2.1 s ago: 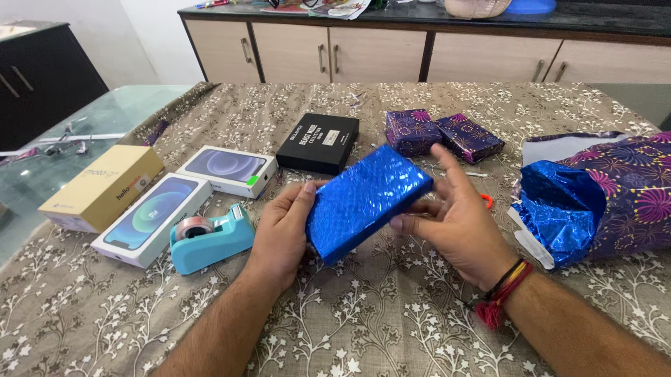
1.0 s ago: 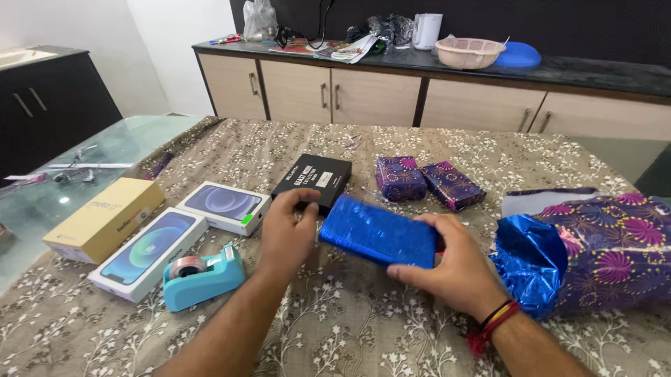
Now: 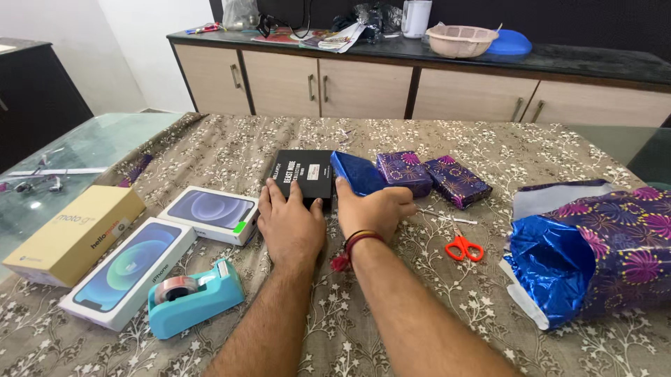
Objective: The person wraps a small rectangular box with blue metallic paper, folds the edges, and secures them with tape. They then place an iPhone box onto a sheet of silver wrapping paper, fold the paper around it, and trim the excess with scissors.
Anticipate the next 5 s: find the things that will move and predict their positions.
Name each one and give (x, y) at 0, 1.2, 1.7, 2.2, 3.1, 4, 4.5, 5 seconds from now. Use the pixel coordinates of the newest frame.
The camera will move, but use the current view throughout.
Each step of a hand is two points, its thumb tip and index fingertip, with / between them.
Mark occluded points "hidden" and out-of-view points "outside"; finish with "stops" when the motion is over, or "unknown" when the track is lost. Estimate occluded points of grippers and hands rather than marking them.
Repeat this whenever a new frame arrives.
white box with small print: hidden hidden (593, 282) (593, 282) (569, 283) (346, 251) (339, 254) (339, 254)
blue and silver foil sheet: (547, 266) (559, 283) (609, 303) (616, 303) (595, 335) (575, 283) (570, 287) (571, 287)
purple firework wrapping paper bundle: (613, 243) (669, 256) (665, 333) outside outside outside (667, 351) (662, 347)
left hand: (319, 202)/(293, 182) (419, 247)/(423, 236) (545, 295)/(539, 273) (545, 322)/(496, 266) (553, 359)/(499, 239) (335, 287)/(314, 230) (509, 273)/(505, 243) (492, 274)/(497, 273)
right hand: (341, 181)/(397, 195) (517, 230)/(519, 209) (618, 313)/(623, 316) (596, 365)/(586, 332) (561, 318)/(547, 236) (567, 320)/(572, 221) (567, 315)/(568, 218) (624, 249)/(606, 228)

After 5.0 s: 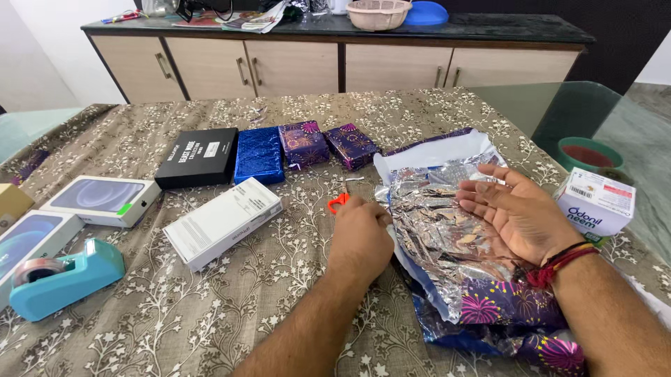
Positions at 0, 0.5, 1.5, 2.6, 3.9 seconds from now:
blue and silver foil sheet: (446, 225) (459, 225) (455, 215) (428, 205) (404, 195)
purple firework wrapping paper bundle: (498, 262) (501, 264) (496, 270) (487, 272) (481, 267)
left hand: (380, 224)/(387, 222) (410, 231)/(397, 216) (418, 238)/(408, 231) (390, 213)/(378, 222) (372, 220)/(391, 209)
right hand: (483, 184)/(478, 170) (459, 201)/(453, 188) (431, 216)/(432, 221) (464, 179)/(477, 167) (411, 227)/(418, 212)

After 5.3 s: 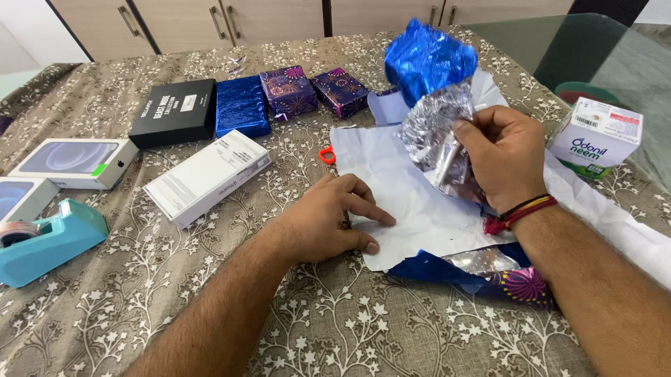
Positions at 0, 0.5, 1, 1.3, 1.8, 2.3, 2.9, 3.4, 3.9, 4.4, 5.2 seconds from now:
white box with small print: (208, 177) (208, 177) (229, 172) (241, 170) (259, 166) hidden hidden (415, 159) (420, 163) (452, 157) (452, 157)
blue and silver foil sheet: (435, 105) (342, 166) (265, 158) (198, 196) (214, 190) (257, 165) (417, 156) (283, 157) (237, 179) (255, 181) (243, 170)
purple firework wrapping paper bundle: (440, 215) (481, 174) (466, 163) (452, 170) (454, 169) (465, 169) (457, 149) stops
left hand: (377, 258)/(391, 225) (335, 158)/(314, 156) (241, 191)/(203, 177) (191, 250)/(147, 216) (193, 212)/(202, 182) (227, 159)/(234, 144) (383, 126)/(387, 131) (257, 172)/(265, 146) (245, 189)/(252, 166) (275, 221)/(268, 186) (201, 164)/(192, 149)
right hand: (455, 122)/(458, 130) (354, 203)/(352, 189) (395, 156)/(406, 129) (369, 208)/(373, 148) (367, 208)/(377, 149) (373, 194)/(393, 135) (528, 85)/(462, 89) (464, 134)/(464, 119) (409, 174)/(408, 165) (294, 132)/(324, 123) (281, 166)/(296, 166)

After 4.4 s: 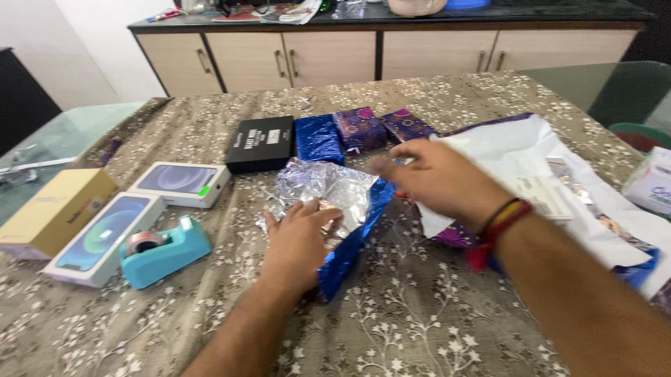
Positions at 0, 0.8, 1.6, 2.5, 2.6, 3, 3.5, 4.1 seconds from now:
blue and silver foil sheet: (330, 209) (319, 198) (311, 197) (315, 208) (305, 203) (308, 213) (314, 205) (306, 213)
left hand: (343, 247)/(337, 214) (286, 191)/(276, 177) (250, 245)/(252, 208) (237, 257)/(260, 226) (244, 257)/(263, 230) (267, 245)/(255, 237) (246, 250)/(285, 228) (305, 251)/(275, 221)
right hand: (377, 169)/(396, 161) (354, 197)/(367, 198) (384, 215)/(370, 190) (389, 208)/(376, 203) (386, 210)/(379, 209) (372, 216)/(390, 220) (386, 224)/(377, 213) (379, 218)/(367, 215)

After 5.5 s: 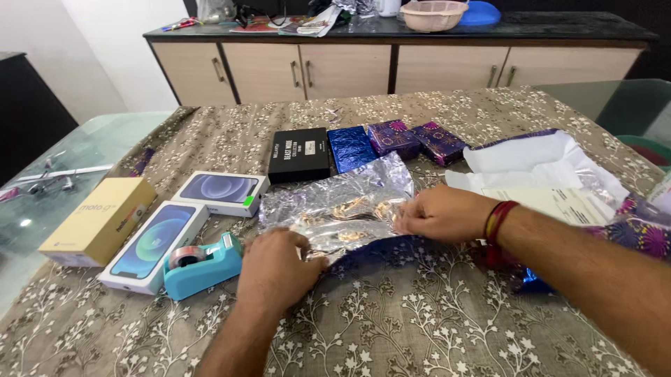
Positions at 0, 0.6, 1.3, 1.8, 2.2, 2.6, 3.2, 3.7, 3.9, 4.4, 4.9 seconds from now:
blue and silver foil sheet: (338, 212) (358, 219) (364, 227) (362, 226) (358, 224) (358, 228) (359, 242) (355, 236) (352, 228) (354, 228) (364, 230)
turquoise tape dispenser: (202, 269) (202, 269) (202, 269) (189, 282) (192, 286) stops
dark iPhone box with green sticker: (220, 192) (220, 192) (220, 192) (220, 192) (241, 188) (242, 168) (345, 205) (337, 218) (353, 214) (367, 225) (365, 225)
left hand: (326, 265)/(307, 250) (347, 278)/(306, 231) (266, 251)/(255, 200) (219, 283)/(201, 245) (245, 227)/(255, 175) (246, 198)/(255, 146) (365, 220)/(341, 175) (294, 240)/(271, 205) (299, 261)/(265, 213) (298, 264)/(253, 214) (286, 256)/(262, 226)
right hand: (409, 226)/(418, 230) (346, 227)/(394, 189) (326, 248)/(338, 201) (329, 241)/(340, 203) (329, 240)/(339, 201) (326, 248)/(344, 199) (338, 230)/(388, 148) (352, 254)/(334, 190) (367, 250)/(349, 189) (397, 262)/(388, 182) (399, 262)/(411, 189)

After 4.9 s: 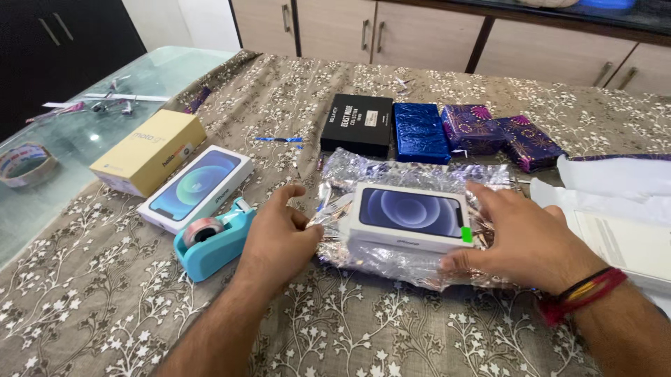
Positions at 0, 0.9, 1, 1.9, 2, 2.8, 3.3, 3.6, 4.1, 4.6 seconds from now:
blue and silver foil sheet: (409, 222) (390, 209) (390, 214) (420, 221) (422, 219) (409, 244) (407, 246) (407, 244) (397, 228) (397, 217)
left hand: (318, 232)/(299, 193) (321, 227)/(300, 196) (324, 226)/(303, 193) (378, 220)/(374, 197) (361, 212)/(368, 194) (367, 223)/(371, 205) (363, 224)/(369, 199) (362, 218)/(367, 194) (338, 205)/(314, 171) (349, 292)/(359, 228)
right hand: (443, 266)/(473, 186) (431, 253)/(414, 178) (435, 257)/(420, 171) (478, 217)/(505, 182) (477, 224)/(497, 182) (436, 213)/(437, 181) (437, 228)/(459, 185) (440, 219)/(459, 175) (472, 216)/(468, 162) (475, 241)/(470, 226)

